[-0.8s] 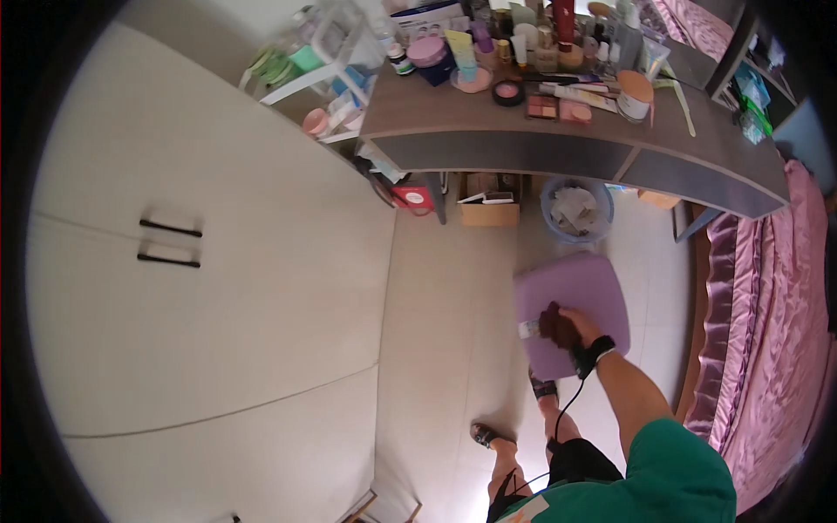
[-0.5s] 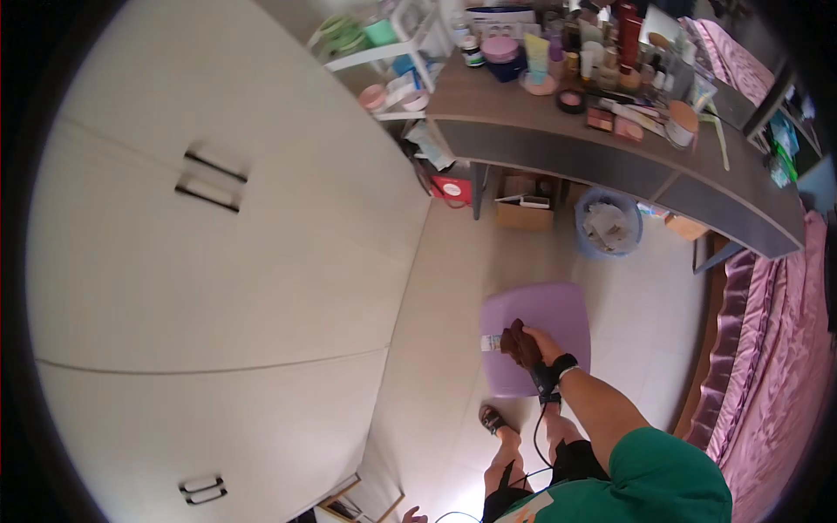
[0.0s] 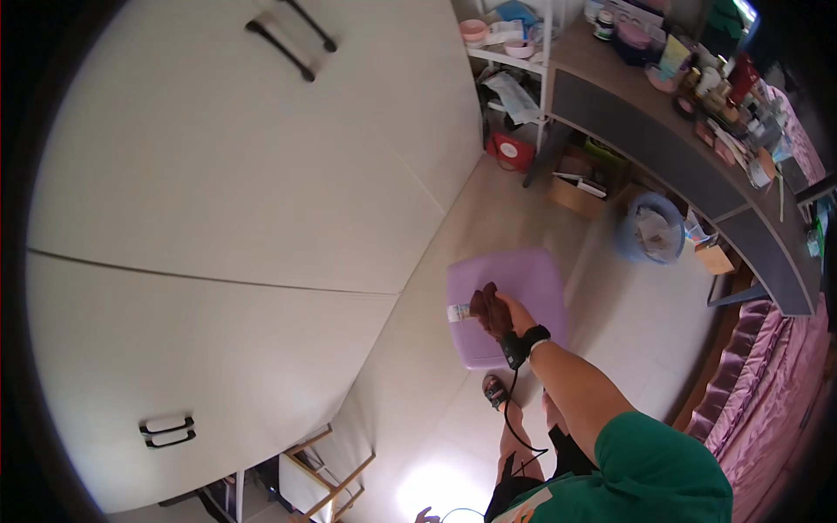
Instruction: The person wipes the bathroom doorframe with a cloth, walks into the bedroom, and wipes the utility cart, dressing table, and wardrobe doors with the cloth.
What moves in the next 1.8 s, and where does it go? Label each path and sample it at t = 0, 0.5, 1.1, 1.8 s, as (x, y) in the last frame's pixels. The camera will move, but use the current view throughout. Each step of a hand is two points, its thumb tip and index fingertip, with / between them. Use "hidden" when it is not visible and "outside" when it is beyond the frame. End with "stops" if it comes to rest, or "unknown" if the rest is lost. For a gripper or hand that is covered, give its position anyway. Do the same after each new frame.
purple plastic stool: (506, 306) (471, 314) (462, 324) (462, 324)
brown cloth: (490, 311) (466, 321) (501, 371) (480, 348)
left hand: (433, 519)/(427, 509) (427, 519)/(421, 511) (401, 494)/(394, 482) (363, 467)/(348, 452)
right hand: (499, 293)/(486, 302) (469, 301)/(459, 313) (509, 346)/(488, 358) (488, 318)/(467, 326)

